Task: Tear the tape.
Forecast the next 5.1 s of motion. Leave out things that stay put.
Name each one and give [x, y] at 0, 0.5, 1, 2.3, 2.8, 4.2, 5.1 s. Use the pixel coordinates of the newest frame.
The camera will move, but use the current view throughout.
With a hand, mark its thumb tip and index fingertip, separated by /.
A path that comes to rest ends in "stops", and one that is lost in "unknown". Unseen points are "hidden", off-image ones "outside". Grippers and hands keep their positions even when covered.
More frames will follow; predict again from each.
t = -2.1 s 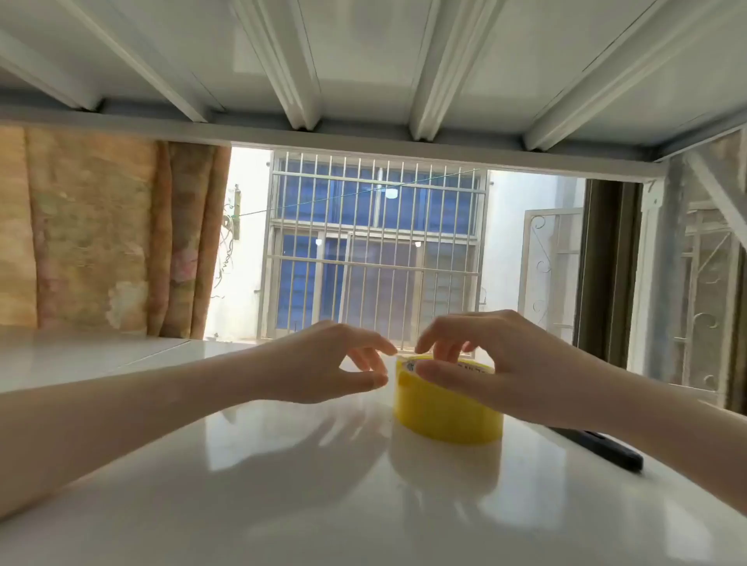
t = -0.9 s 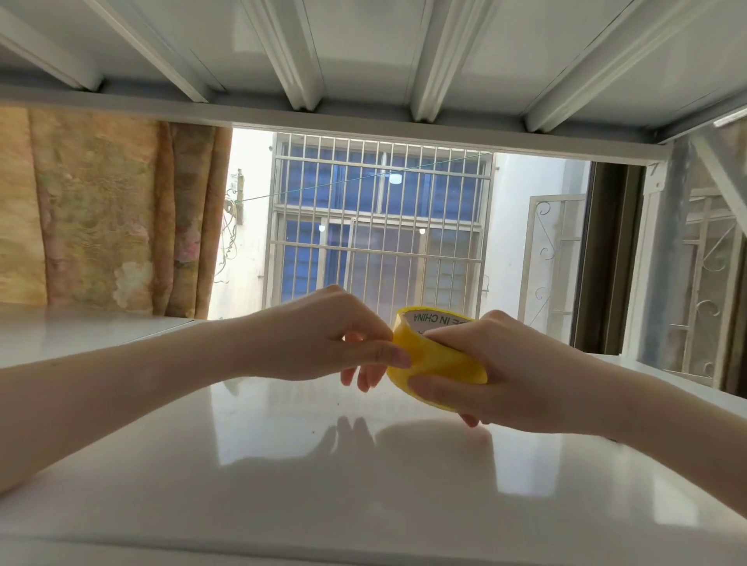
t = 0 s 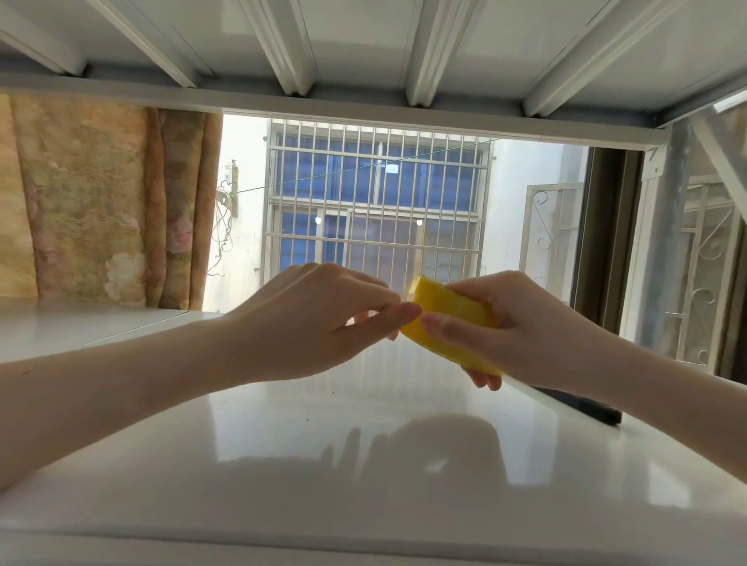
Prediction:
yellow tape roll: [451, 326] [449, 327] [449, 332] [441, 355] [441, 340] [460, 347] [461, 344]
left hand: [421, 304]/[406, 333] [386, 324]/[399, 331] [408, 334]/[412, 300] [411, 343]/[406, 326] [403, 305]/[389, 302] [379, 310]/[357, 308] [377, 301]/[352, 302]
right hand: [419, 317]/[420, 333] [420, 325]/[427, 339] [416, 339]/[419, 344] [404, 354]/[412, 367] [404, 330]/[412, 345] [424, 345]/[438, 357] [420, 343]/[419, 333]

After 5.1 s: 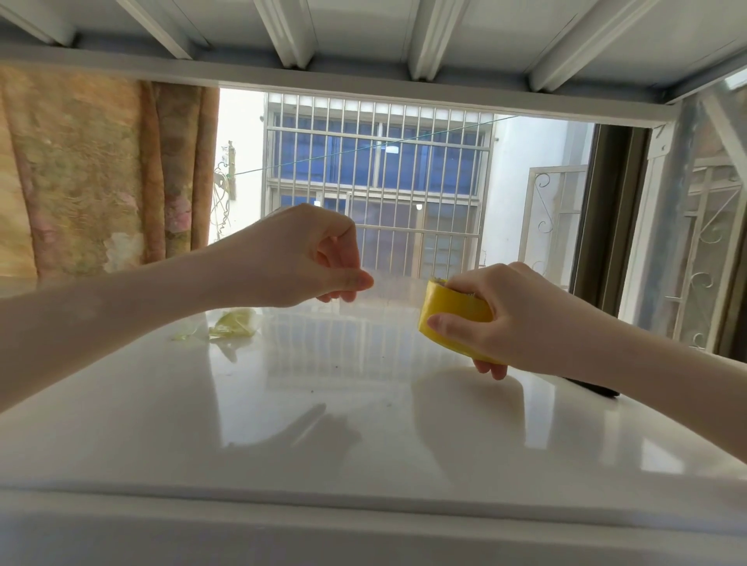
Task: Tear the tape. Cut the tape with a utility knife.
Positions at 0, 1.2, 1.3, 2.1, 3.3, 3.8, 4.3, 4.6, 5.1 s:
yellow tape roll: [463, 319] [470, 317] [470, 316] [480, 297] [442, 270] [435, 283] [434, 297] [429, 301] [441, 305]
strip of clear tape: [397, 296] [396, 302] [396, 303] [407, 327] [426, 352] [428, 376] [428, 391] [410, 391] [410, 391]
left hand: [380, 276]/[355, 277] [363, 296]/[375, 287] [362, 297]/[371, 299] [373, 325]/[367, 339] [424, 364]/[388, 400] [423, 397]/[372, 374] [422, 417]/[450, 379] [413, 311]/[405, 290] [449, 342]/[458, 270]
right hand: [423, 318]/[422, 308] [432, 304]/[453, 308] [442, 296]/[452, 301] [449, 299]/[452, 272] [448, 301]/[444, 295] [435, 315]/[430, 307] [428, 325]/[428, 325] [419, 328]/[421, 320] [425, 335]/[408, 273]

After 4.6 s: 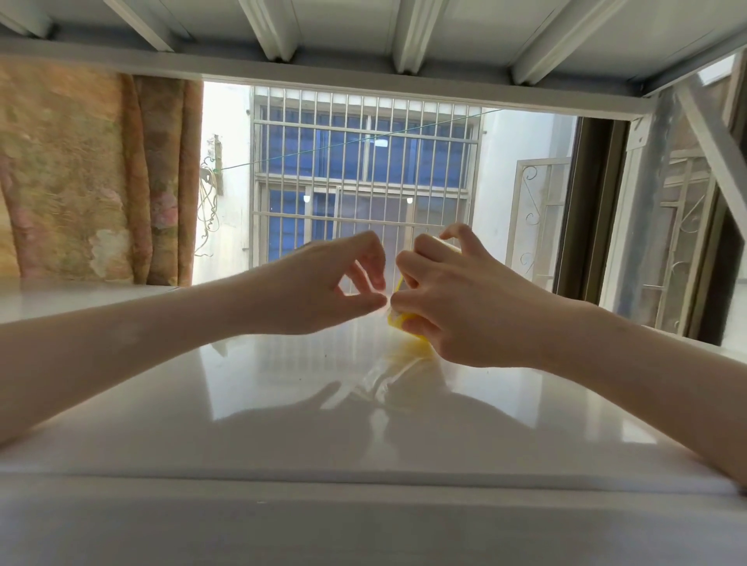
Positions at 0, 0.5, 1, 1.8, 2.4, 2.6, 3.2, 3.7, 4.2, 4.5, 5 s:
black utility knife: [537, 354] [537, 354] [537, 354] [514, 261] [497, 273] [498, 322] [474, 332] [459, 337] [474, 337] [486, 338] [510, 342]
left hand: [398, 301]/[390, 280] [433, 330]/[442, 260] [422, 322]/[451, 249] [413, 322]/[443, 254] [408, 311]/[430, 254] [402, 311]/[428, 254] [407, 313]/[431, 254] [413, 316]/[433, 255] [413, 329]/[430, 253] stops
right hand: [404, 317]/[407, 310] [411, 324]/[393, 264] [483, 328]/[497, 312] [486, 272]/[488, 265] [501, 278]/[478, 280] [487, 322]/[451, 303] [470, 329]/[436, 319] [451, 332]/[415, 319] [458, 324]/[423, 312] [469, 325]/[430, 320] [488, 328]/[447, 321]

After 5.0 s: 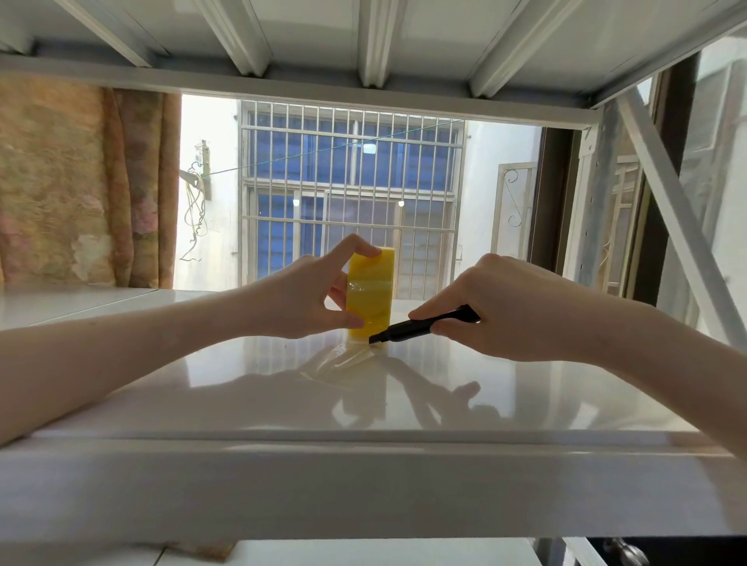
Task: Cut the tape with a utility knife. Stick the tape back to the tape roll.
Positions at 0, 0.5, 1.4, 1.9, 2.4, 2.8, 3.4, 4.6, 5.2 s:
yellow tape roll: [370, 294] [370, 294] [357, 257] [354, 262] [362, 266] [369, 275] [363, 277] [363, 311] [332, 303]
black utility knife: [425, 326] [437, 327] [419, 311] [411, 324] [419, 330] stops
left hand: [368, 321]/[381, 255] [367, 320]/[382, 253] [346, 281]/[372, 212] [350, 269]/[383, 213] [346, 265]/[366, 222] [347, 282]/[349, 233] [340, 279]/[348, 269] [354, 321]/[356, 294] [339, 378]/[349, 360]
right hand: [426, 318]/[393, 313] [437, 317]/[405, 311] [439, 317]/[408, 302] [425, 329]/[382, 314] [353, 275]/[356, 236] [376, 285]/[383, 266] [367, 286]/[376, 269] [366, 330]/[382, 309] [348, 323]/[348, 322]

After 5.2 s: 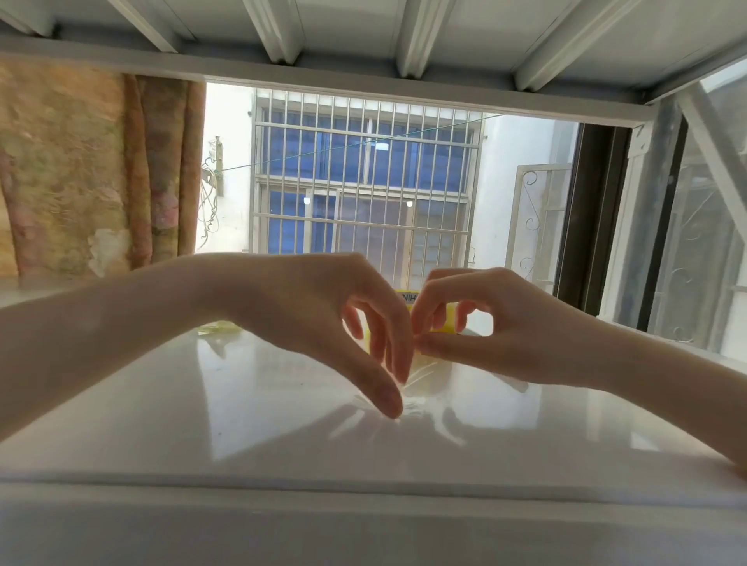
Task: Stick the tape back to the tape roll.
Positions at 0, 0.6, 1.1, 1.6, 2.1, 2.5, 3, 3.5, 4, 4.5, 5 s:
strip of clear tape: [411, 394] [407, 386] [406, 389] [392, 383] [397, 375] [404, 370] [397, 331] [390, 237] [375, 253] [367, 269] [368, 279]
left hand: [409, 409]/[416, 386] [389, 404]/[397, 406] [407, 383]/[403, 386] [407, 364]/[411, 373] [397, 359]/[390, 361] [396, 351]/[383, 353] [396, 299]/[375, 304] [382, 179]/[370, 185] [360, 232]/[352, 234] [368, 240]/[382, 225] [362, 244]/[380, 245]
right hand: [406, 338]/[402, 336] [406, 353]/[400, 360] [399, 365]/[388, 374] [398, 393]/[400, 404] [400, 352]/[405, 360] [398, 345]/[397, 342] [398, 307]/[415, 316] [396, 184]/[404, 195] [376, 242]/[371, 252] [379, 259]/[375, 269] [381, 256]/[369, 265]

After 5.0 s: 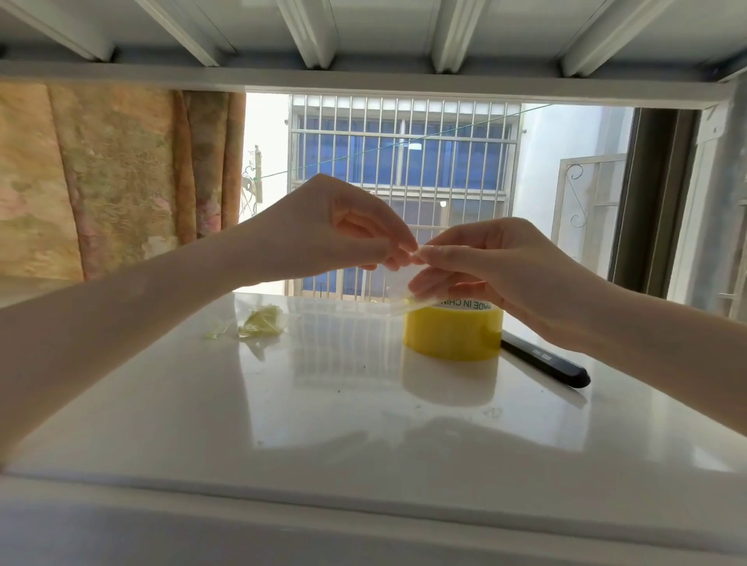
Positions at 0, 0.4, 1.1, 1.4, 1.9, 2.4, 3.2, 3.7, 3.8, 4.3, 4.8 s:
strip of clear tape: [406, 282] [393, 279] [390, 295] [397, 275] [406, 288] [408, 288] [406, 280] [412, 277] [411, 273] [415, 271] [417, 256]
left hand: [399, 245]/[419, 247] [404, 247]/[413, 239] [413, 260]/[423, 228] [396, 241]/[413, 250] [422, 259]/[421, 273] [423, 263]/[424, 273] [408, 264]/[421, 253] [414, 258]/[415, 268] [417, 247]/[417, 270] [418, 262]/[423, 279] [407, 256]/[417, 249]
right hand: [420, 258]/[408, 268] [419, 266]/[398, 270] [410, 271]/[406, 277] [415, 267]/[412, 272] [415, 269]/[406, 276] [407, 283]/[408, 280] [425, 263]/[409, 265] [422, 282]/[421, 273] [423, 285]/[423, 276] [424, 280]/[418, 272] [426, 265]/[423, 257]

